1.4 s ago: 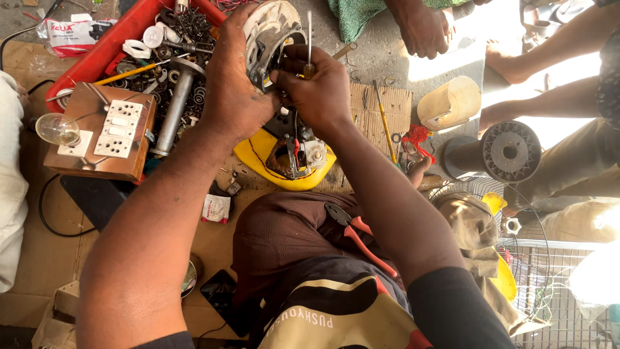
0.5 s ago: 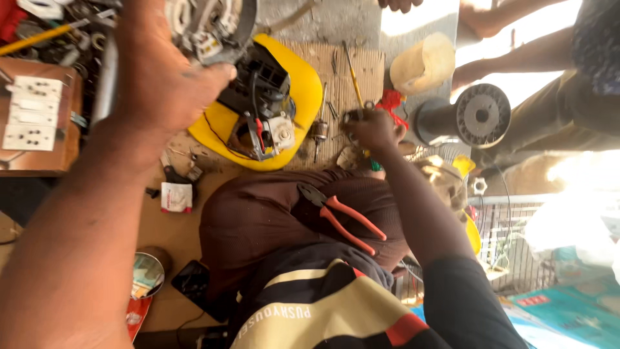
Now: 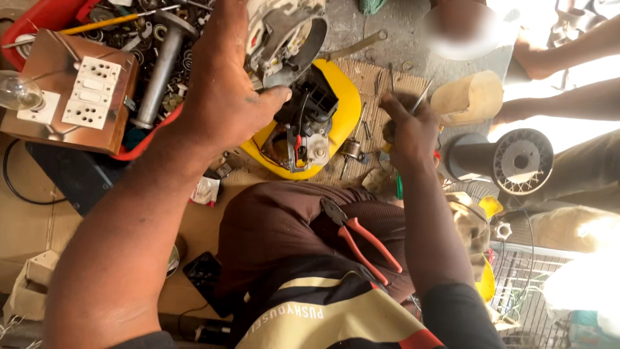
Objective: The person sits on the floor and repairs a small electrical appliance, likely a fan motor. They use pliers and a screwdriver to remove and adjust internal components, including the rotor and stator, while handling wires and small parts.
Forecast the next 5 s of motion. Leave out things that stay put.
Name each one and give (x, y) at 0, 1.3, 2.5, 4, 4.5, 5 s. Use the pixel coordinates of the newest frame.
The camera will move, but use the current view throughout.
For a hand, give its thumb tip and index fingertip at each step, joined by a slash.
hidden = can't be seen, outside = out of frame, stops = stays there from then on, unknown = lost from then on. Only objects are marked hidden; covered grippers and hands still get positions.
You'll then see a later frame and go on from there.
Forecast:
white and grey fan motor housing: (284, 39) (279, 40) (278, 44) (255, 37) stops
yellow-handled screwdriver: (407, 118) (327, 90) (414, 85) (385, 162) (362, 155) (351, 143)
dark round bushing retainer: hidden (296, 55) (396, 80) hidden hidden hidden
small silver metal bushing: hidden hidden hidden hidden (241, 145) (282, 144)
left hand: (291, 86)/outside (283, 90)/(260, 1) (286, 96)/(260, 2) (217, 158)/(214, 158) (227, 157)/(227, 137) (277, 157)/(274, 137)
right hand: (383, 110)/(385, 104) (308, 68)/(299, 49) (403, 73)/(405, 66) (373, 155)/(371, 150) (354, 139)/(352, 129) (318, 134)/(312, 121)

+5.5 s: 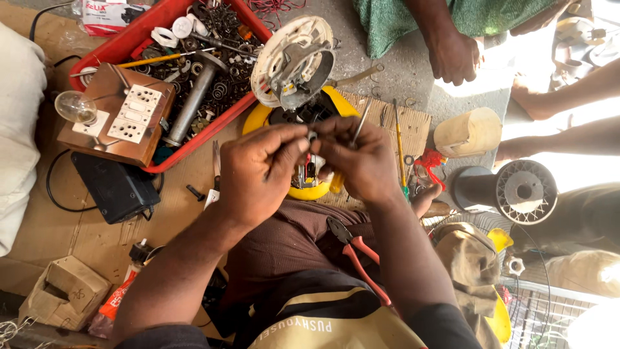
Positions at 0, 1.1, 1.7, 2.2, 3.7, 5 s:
white and grey fan motor housing: (293, 62) (305, 46) stops
yellow-handled screwdriver: (350, 150) (341, 89) (337, 90) (347, 83) (348, 92) (337, 92)
left hand: (299, 140)/(302, 128) (301, 72)/(286, 27) (303, 74)/(285, 29) (305, 74)/(287, 30) (301, 75)/(284, 26) (297, 76)/(283, 26)
right hand: (321, 142)/(321, 127) (313, 74)/(316, 64) (313, 71)/(317, 64) (315, 70)/(320, 66) (318, 74)/(324, 62) (308, 79)/(309, 65)

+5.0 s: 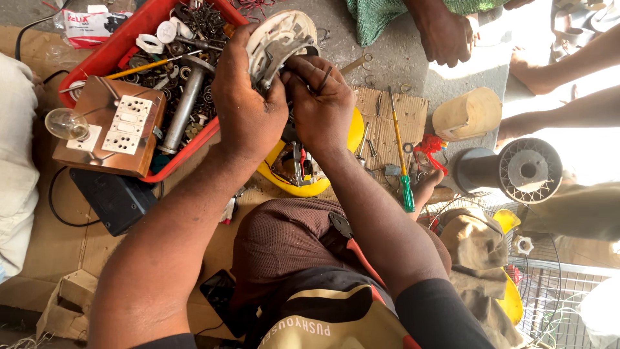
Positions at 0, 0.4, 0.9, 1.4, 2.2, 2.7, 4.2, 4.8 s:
white and grey fan motor housing: (281, 46) (284, 45) (278, 62) (281, 67) (281, 64) (281, 60) stops
yellow-handled screwdriver: (320, 87) (326, 82) hidden hidden (415, 145) (327, 86) (315, 86) (319, 80)
left hand: (276, 75)/(253, 26) (276, 75)/(254, 31) (272, 78)/(254, 34) (272, 79)/(260, 41) (273, 74)/(245, 31) (276, 81)/(248, 37) stops
right hand: (288, 77)/(288, 62) (292, 71)/(291, 58) (325, 75)/(328, 61) (374, 172)/(376, 164) (385, 148)/(393, 135) (294, 85)/(301, 61) (287, 80)/(289, 59) (292, 75)/(291, 60)

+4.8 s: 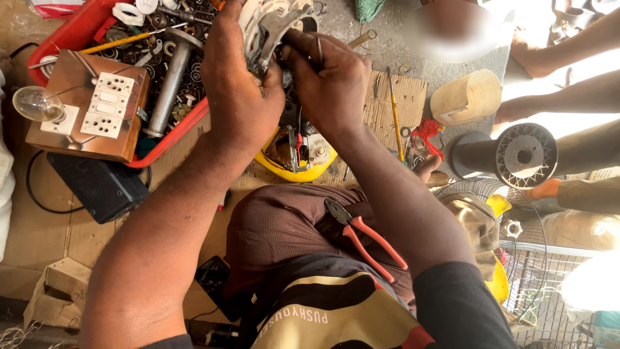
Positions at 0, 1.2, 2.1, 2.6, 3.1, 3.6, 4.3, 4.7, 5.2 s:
white and grey fan motor housing: (276, 29) (270, 34) (276, 36) (274, 37) (273, 41) stops
yellow-handled screwdriver: (319, 56) (321, 55) (306, 58) (326, 61) (315, 64) (320, 62) (325, 67) stops
right hand: (288, 51)/(288, 33) (294, 52)/(285, 37) (294, 53)/(295, 54) (298, 60)/(298, 55) (291, 58)/(313, 54) (288, 57)/(310, 58) (291, 58)/(310, 57) (291, 60)/(309, 62) (290, 58)/(311, 57)

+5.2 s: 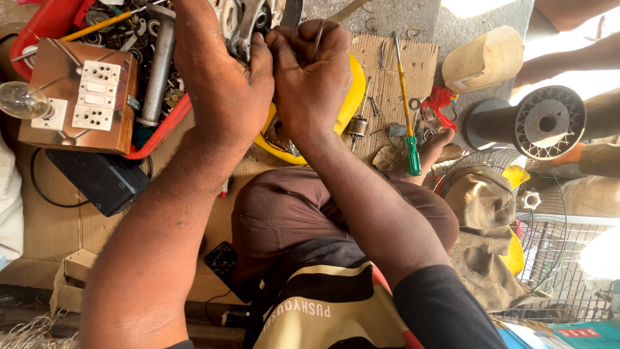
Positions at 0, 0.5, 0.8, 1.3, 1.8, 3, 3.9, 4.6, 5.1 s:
left hand: (259, 36)/outside (261, 36)/outside (261, 39)/(221, 4) (260, 38)/(219, 3) (261, 36)/outside (264, 35)/(223, 3) (261, 37)/(219, 2) stops
right hand: (278, 35)/(302, 33) (281, 34)/(306, 32) (278, 29)/(301, 35) (276, 28)/(300, 29) (278, 34)/(297, 34) (279, 34)/(292, 26) (276, 34)/(278, 28) (275, 35)/(275, 23) (276, 35)/(274, 28)

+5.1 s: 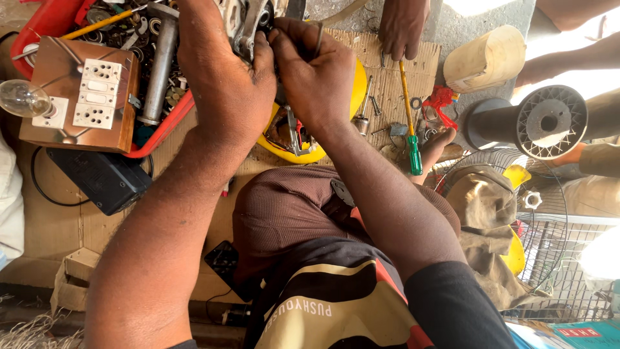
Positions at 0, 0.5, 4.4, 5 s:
white and grey fan motor housing: (254, 19) (252, 18) (268, 10) outside
yellow-handled screwdriver: (318, 45) (308, 38) (312, 85) (313, 73)
left hand: (260, 32)/outside (258, 34)/outside outside outside
right hand: (276, 32)/(273, 25) (276, 23)/(275, 41) (306, 60)/(304, 77) (306, 90)/(312, 61)

